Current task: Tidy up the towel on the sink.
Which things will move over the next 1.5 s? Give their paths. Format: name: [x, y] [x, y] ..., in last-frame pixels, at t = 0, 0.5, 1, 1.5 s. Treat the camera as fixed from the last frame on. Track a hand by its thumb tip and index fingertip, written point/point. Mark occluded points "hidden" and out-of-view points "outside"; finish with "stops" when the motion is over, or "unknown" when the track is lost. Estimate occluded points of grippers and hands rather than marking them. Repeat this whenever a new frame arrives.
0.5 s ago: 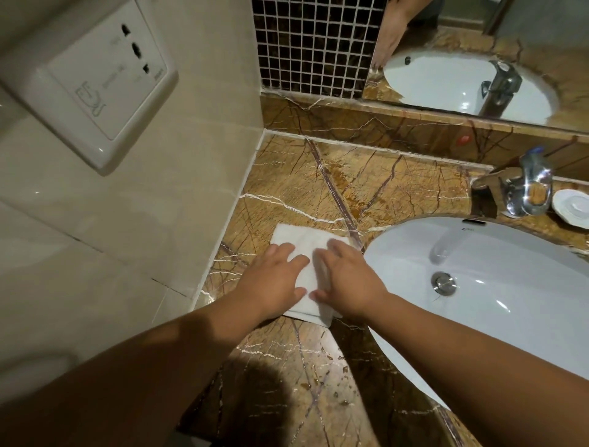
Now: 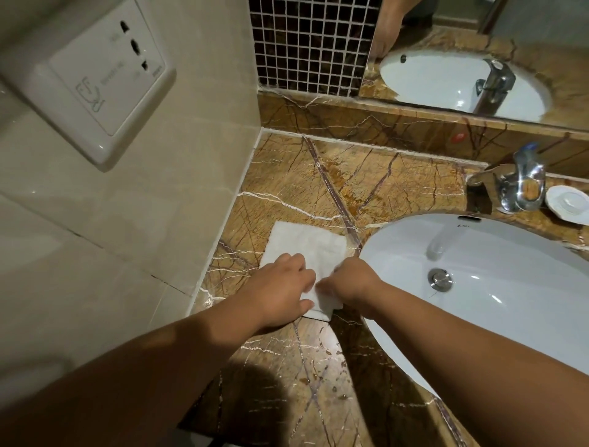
left hand: [313, 299]/[306, 288] [303, 285]/[306, 281] [303, 287]/[311, 260] [306, 285]/[310, 249]
right hand: [318, 284]/[330, 288] [310, 284]/[325, 279] [317, 285]/[327, 255] [324, 294]/[326, 242]

